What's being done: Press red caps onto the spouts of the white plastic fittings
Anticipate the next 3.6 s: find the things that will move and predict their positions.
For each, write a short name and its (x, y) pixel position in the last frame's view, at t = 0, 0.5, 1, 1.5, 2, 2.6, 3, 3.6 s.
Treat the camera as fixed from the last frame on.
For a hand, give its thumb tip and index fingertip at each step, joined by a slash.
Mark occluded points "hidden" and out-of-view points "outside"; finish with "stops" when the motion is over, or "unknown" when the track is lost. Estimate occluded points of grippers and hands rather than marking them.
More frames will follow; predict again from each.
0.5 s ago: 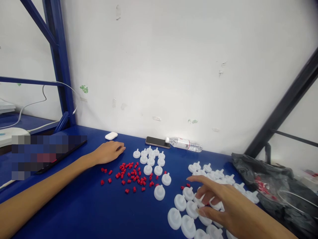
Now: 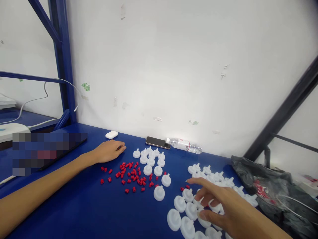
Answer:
left hand: (127, 149)/(120, 153) (131, 156)/(124, 159) (128, 169)/(127, 165) (130, 160)/(127, 164) (130, 162)/(127, 163) (131, 160)/(126, 162) (131, 155)/(129, 157) (132, 149)/(129, 152)
right hand: (203, 212)/(187, 186) (209, 203)/(196, 178) (211, 202)/(197, 187) (211, 197)/(202, 194) (210, 202)/(204, 201) (208, 194)/(207, 201) (202, 176)/(205, 182) (202, 178)/(206, 180)

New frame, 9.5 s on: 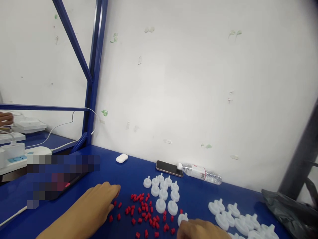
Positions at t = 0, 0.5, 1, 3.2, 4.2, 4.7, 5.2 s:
white plastic fitting: hidden (175, 231) outside hidden (115, 212) (104, 201) (103, 201)
small red cap: hidden hidden (165, 232) hidden hidden hidden (104, 192)
left hand: (104, 204)/(114, 204) (118, 196)/(119, 206) (165, 221)/(168, 231) (166, 235)/outside (110, 182)/(112, 187) (103, 202)/(100, 204) (94, 215)/(98, 213)

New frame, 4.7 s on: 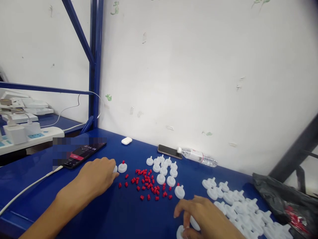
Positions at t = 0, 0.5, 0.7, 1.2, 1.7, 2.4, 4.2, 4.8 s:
white plastic fitting: (182, 232) (177, 232) (175, 232) (171, 217) (170, 211) (174, 189) (108, 185) (108, 185)
white plastic fitting: (180, 192) (180, 192) (180, 192) (180, 192) (180, 192) (180, 192) (180, 192) (177, 204)
small red cap: hidden hidden hidden (155, 188) (169, 200) (165, 189) (109, 177) (109, 178)
left hand: (112, 173)/(110, 174) (106, 181)/(109, 180) (112, 179)/(111, 182) (153, 192)/(153, 201) (169, 196)/(172, 203) (169, 187)/(166, 201) (105, 176)/(106, 180) (114, 182)/(121, 184)

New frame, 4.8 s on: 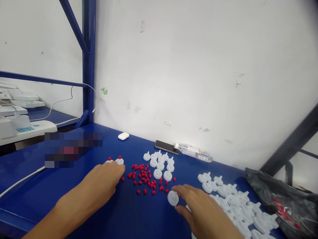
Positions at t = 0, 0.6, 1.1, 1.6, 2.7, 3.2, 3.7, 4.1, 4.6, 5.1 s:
white plastic fitting: (173, 198) (165, 212) (164, 215) (163, 208) (166, 181) (170, 183) (172, 191) (173, 193) (122, 169) (118, 175)
small red cap: hidden (148, 181) (154, 190) (162, 201) (155, 178) (158, 181) (160, 186) (160, 188) (121, 162) hidden
left hand: (109, 177)/(117, 179) (143, 182)/(143, 191) (156, 206)/(163, 215) (159, 203)/(165, 212) (153, 182)/(156, 189) (152, 180)/(156, 195) (150, 183)/(162, 195) (152, 185)/(160, 200) (117, 162)/(121, 169) (117, 166)/(119, 172)
right hand: (182, 206)/(170, 193) (179, 216)/(170, 207) (168, 228)/(166, 214) (167, 215)/(164, 209) (170, 188)/(166, 173) (175, 191)/(169, 176) (173, 197)/(167, 183) unknown

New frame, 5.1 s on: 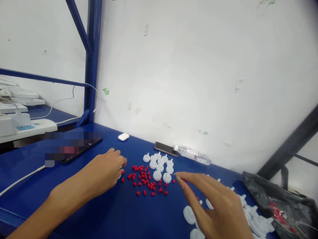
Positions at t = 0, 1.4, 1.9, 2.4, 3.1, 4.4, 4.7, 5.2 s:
white plastic fitting: (167, 177) (171, 177) (173, 182) (173, 186) (172, 182) (170, 184) (168, 180) (136, 160)
small red cap: hidden (147, 169) (166, 180) (165, 180) (165, 181) (162, 183) (163, 177) hidden
left hand: (118, 167)/(120, 173) (144, 165)/(147, 170) (157, 179)/(167, 178) (159, 183)/(171, 188) (165, 182)/(168, 182) (153, 183)/(158, 194) (160, 180)/(164, 181) (137, 156)/(139, 157)
right hand: (185, 185)/(178, 179) (174, 171)/(172, 176) (167, 186)/(165, 167) (165, 201)/(163, 169) (166, 198)/(167, 168) (170, 194)/(165, 173) (168, 191)/(164, 169) (177, 174)/(171, 172)

